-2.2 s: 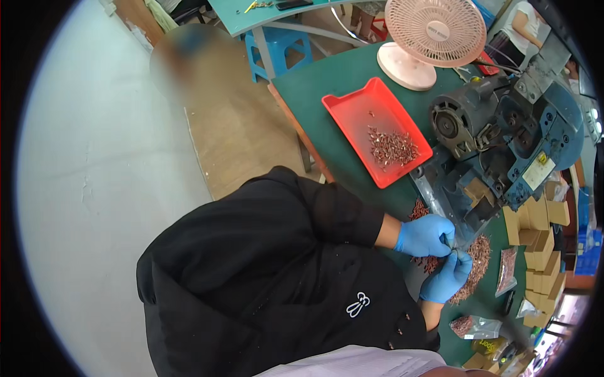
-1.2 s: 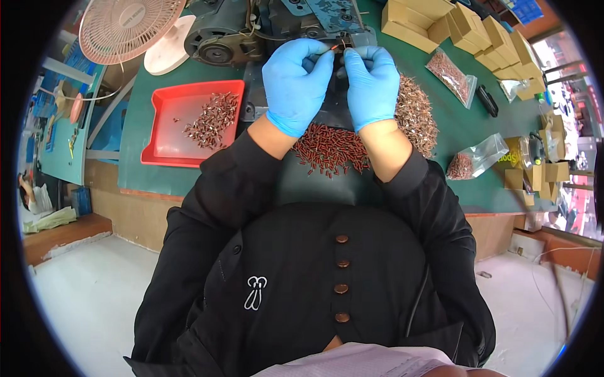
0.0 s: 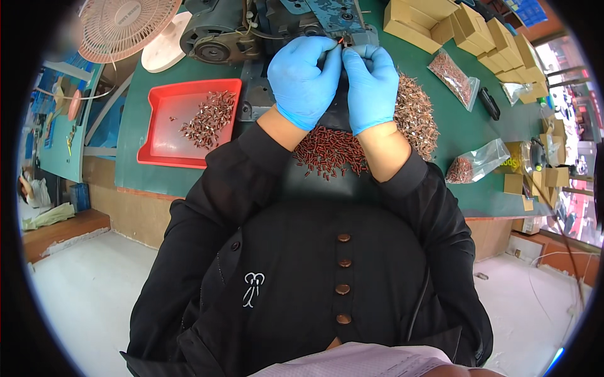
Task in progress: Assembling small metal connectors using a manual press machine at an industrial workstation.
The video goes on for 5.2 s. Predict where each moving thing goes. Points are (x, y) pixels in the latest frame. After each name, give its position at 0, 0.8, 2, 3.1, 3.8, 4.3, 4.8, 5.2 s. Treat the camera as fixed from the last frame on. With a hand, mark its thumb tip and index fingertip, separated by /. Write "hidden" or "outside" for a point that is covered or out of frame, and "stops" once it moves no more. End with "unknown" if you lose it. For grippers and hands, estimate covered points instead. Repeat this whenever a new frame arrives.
left hand: (335, 49)/(332, 45) (206, 154)/(203, 147) (361, 196)/(362, 185) (317, 182)/(318, 179) (314, 197)/(312, 194) (311, 190)/(311, 185) (308, 187)/(309, 186) (312, 194)/(311, 191)
right hand: (347, 54)/(348, 55) (403, 175)/(403, 169) (383, 185)/(386, 179) (357, 196)/(357, 194) (339, 198)/(338, 196) (337, 199)/(336, 195) (341, 192)/(341, 192) (342, 196)/(343, 196)

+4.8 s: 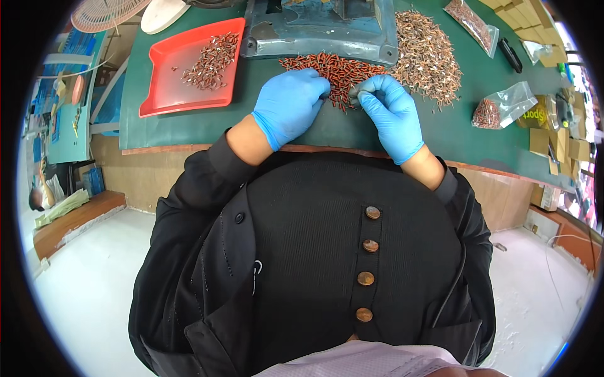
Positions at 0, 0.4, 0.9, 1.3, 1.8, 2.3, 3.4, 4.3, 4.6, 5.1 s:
small red-sleeved connector: hidden hidden hidden hidden hidden hidden (193, 194) (260, 10) outside outside
left hand: (320, 97)/(321, 96) (324, 104)/(323, 99) (333, 94)/(337, 86) (326, 103)/(327, 88) (283, 205)/(280, 195) (257, 223)/(255, 214) (193, 195)/(186, 190) (239, 94)/(237, 91) outside outside
right hand: (360, 95)/(360, 95) (361, 100)/(363, 100) (359, 119)/(361, 113) (349, 118)/(351, 112) (314, 183)/(308, 177) (286, 192)/(282, 185) (231, 185)/(228, 182) (301, 128)/(303, 127) outside outside

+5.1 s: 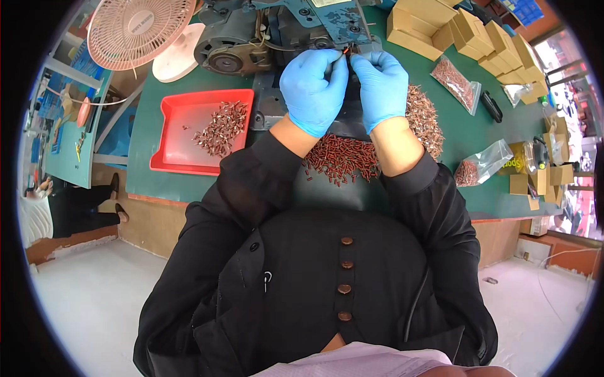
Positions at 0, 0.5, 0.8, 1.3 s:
small red-sleeved connector: (344, 51) (357, 52) (329, 44) (243, 178)
thin copper terminal pin: (349, 51) (359, 50) (332, 41) (252, 175)
left hand: (340, 59)/(337, 57) (352, 63)/(351, 61) (325, 55)/(323, 54) (236, 187)/(238, 186)
right hand: (352, 59)/(355, 62) (360, 59)/(361, 61) (360, 75)/(357, 75) (412, 211)/(413, 210)

